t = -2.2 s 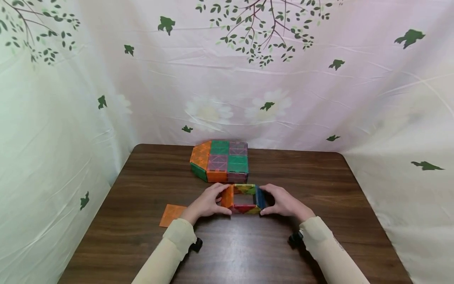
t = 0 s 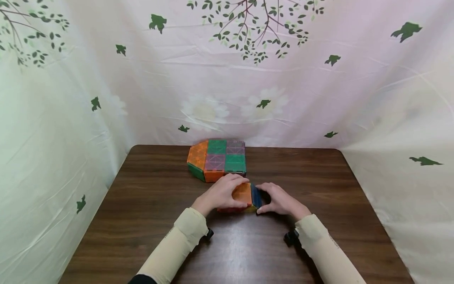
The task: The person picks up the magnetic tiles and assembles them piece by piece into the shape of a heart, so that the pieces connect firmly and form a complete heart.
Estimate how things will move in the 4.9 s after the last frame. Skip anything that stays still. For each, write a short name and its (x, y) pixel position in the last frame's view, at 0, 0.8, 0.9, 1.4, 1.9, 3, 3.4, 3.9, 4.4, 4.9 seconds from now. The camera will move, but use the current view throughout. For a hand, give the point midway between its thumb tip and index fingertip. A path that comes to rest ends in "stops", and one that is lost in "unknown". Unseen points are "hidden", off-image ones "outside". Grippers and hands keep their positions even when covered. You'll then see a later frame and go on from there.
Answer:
blue square magnetic tile: (256, 196) (257, 196) (257, 196) (256, 196) (252, 198) (246, 201) (244, 195) (241, 187) stops
orange square magnetic tile: (241, 194) (242, 193) (242, 193) (239, 193) (236, 197) (229, 213) (226, 206) (225, 199) (223, 195) (223, 196)
small trapezoid magnetic tile assembly: (238, 201) (239, 200) (239, 200) (238, 199) (235, 200) (228, 200) (226, 194) (224, 188) (223, 184) (223, 183)
left hand: (252, 194) (253, 194) (251, 194) (231, 192) (227, 196) (218, 201) (214, 196) (211, 192) (211, 184) (221, 179)
right hand: (260, 200) (259, 200) (259, 200) (257, 198) (253, 199) (245, 198) (246, 195) (243, 194) (248, 182) (241, 165)

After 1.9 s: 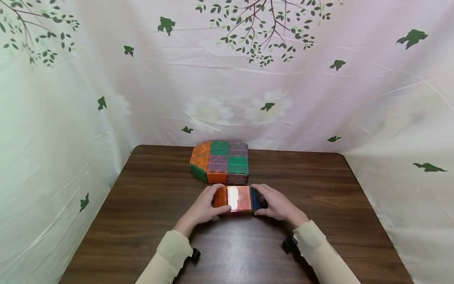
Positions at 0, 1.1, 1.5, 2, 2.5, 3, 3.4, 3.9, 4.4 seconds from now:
blue square magnetic tile: (255, 200) (249, 203) (247, 197) (244, 189) (242, 187) (242, 187) (240, 189) (238, 198) (238, 199)
orange square magnetic tile: (239, 198) (232, 214) (229, 207) (228, 201) (226, 197) (226, 197) (224, 196) (221, 202) (218, 201)
small trapezoid magnetic tile assembly: (238, 201) (231, 202) (229, 195) (227, 189) (226, 185) (226, 184) (226, 185) (226, 190) (226, 191)
large green, purple and orange tile assembly: (220, 161) (220, 161) (220, 161) (220, 161) (220, 161) (220, 159) (221, 159) (229, 163) (230, 163)
left hand: (231, 198) (221, 202) (217, 198) (214, 193) (214, 185) (224, 180) (229, 183) (230, 190) (227, 190)
right hand: (256, 201) (248, 200) (249, 197) (246, 196) (251, 184) (244, 167) (244, 169) (248, 180) (256, 163)

